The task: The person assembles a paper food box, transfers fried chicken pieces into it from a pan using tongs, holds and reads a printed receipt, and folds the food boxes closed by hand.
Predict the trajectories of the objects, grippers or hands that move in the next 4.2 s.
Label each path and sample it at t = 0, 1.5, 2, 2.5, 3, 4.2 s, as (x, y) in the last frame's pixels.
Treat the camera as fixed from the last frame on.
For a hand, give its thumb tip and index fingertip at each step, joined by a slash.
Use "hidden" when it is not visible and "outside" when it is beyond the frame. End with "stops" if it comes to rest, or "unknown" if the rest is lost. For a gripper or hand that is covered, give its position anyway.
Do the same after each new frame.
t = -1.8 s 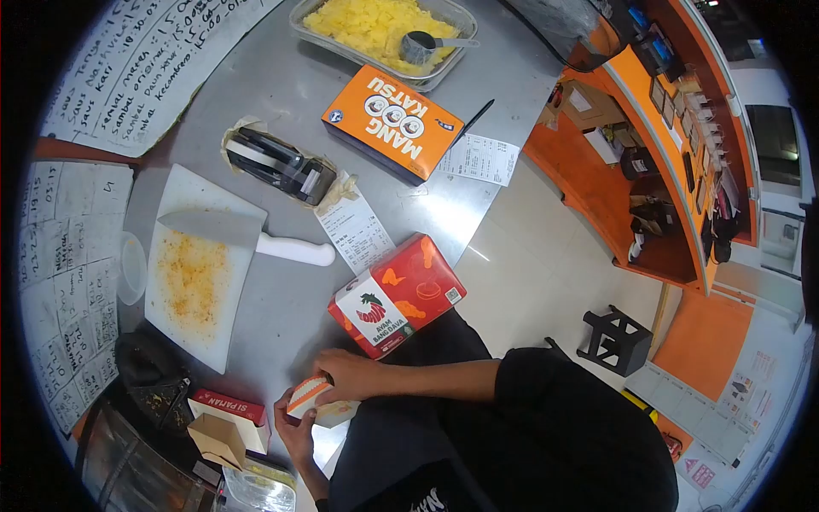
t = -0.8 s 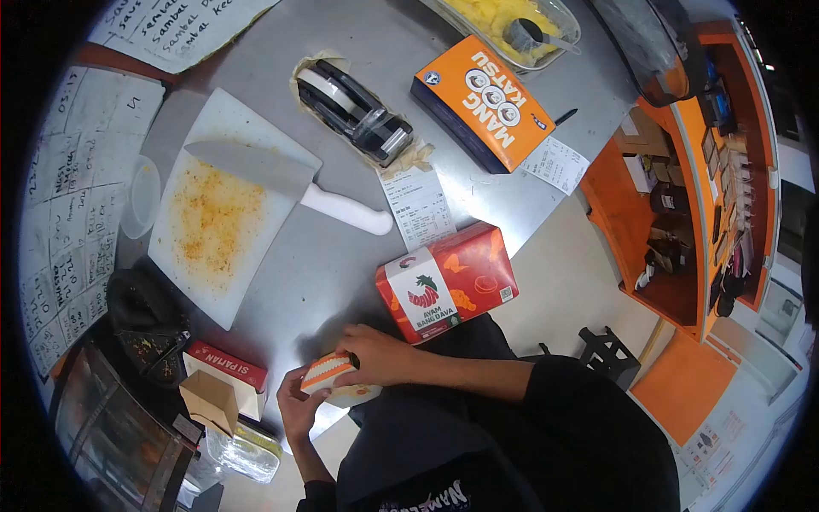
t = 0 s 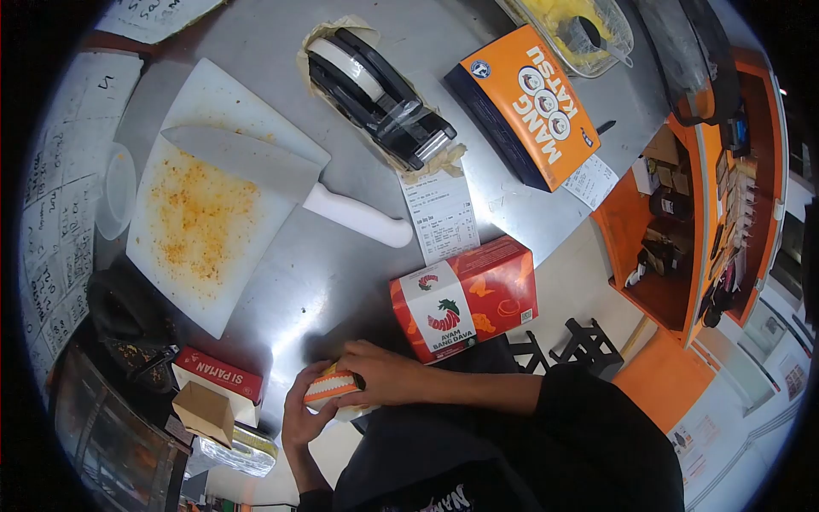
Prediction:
white and orange "joy in every bite" food box: (337, 390) (330, 386) (347, 399) (349, 405) (344, 393) (338, 408)
red Ayam Bang Dava food box: (465, 298) (465, 298) (465, 298) (465, 298) (463, 301) (459, 314)
left hand: (341, 402)/(328, 373) (329, 401)/(319, 376) (321, 390)/(316, 377) (309, 392)/(313, 378) (310, 380)/(313, 369) (312, 383)/(310, 376)
right hand: (342, 405)/(343, 373) (339, 401)/(348, 369) (342, 394)/(338, 366) (340, 394)/(329, 374) (484, 327)/(508, 254) (349, 410)/(325, 373)

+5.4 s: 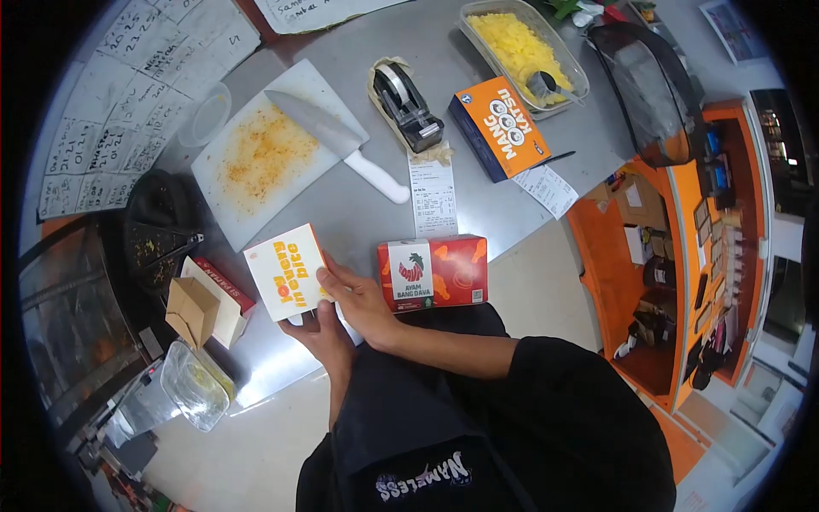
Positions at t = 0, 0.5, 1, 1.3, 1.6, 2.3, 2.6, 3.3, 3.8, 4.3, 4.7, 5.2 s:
white and orange "joy in every bite" food box: (289, 271) (302, 285) (308, 293) (320, 292) (314, 292) (318, 301) (320, 305) (314, 299) (325, 297) (317, 306) (316, 300) (310, 298)
strip of clear tape: hidden hidden hidden hidden hidden hidden hidden (430, 129) (435, 142) (446, 211) (369, 309) (348, 312)
left hand: (326, 301)/(281, 304) (336, 300)/(292, 302) (341, 313)/(296, 303) (350, 321)/(304, 301) (352, 316)/(309, 291) (359, 327)/(305, 306) (362, 327)/(306, 309) (350, 318)/(301, 307) (355, 313)/(304, 309) (340, 326)/(301, 297) (341, 322)/(311, 291) (331, 321)/(299, 296)
right hand: (324, 275)/(319, 258) (346, 297)/(336, 287) (357, 307)/(346, 289) (361, 306)/(337, 251) (358, 300)/(332, 258) (430, 115)/(433, 113) (422, 114)/(420, 119) (434, 142)/(435, 143) (436, 141)/(442, 139) (452, 205)/(447, 204) (375, 310)/(371, 304) (356, 323)/(353, 313)

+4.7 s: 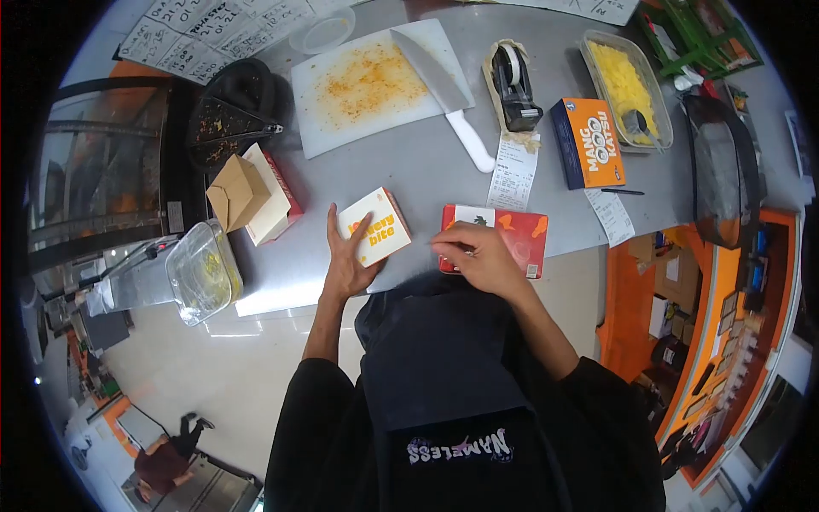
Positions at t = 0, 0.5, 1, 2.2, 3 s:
white and orange "joy in every bite" food box: (372, 227) (368, 222) (360, 211) (350, 210) (492, 250)
strip of clear tape: (431, 244) (404, 245) (373, 237) hidden hidden
left hand: (386, 258)/(372, 215) (378, 253)/(358, 214) (364, 246)/(343, 199) (354, 249)/(331, 202) (481, 285)/(492, 234)
right hand: (437, 247)/(434, 241) (408, 258)/(408, 248) (378, 246)/(376, 240) (364, 239)/(390, 197) (510, 283)/(529, 264)

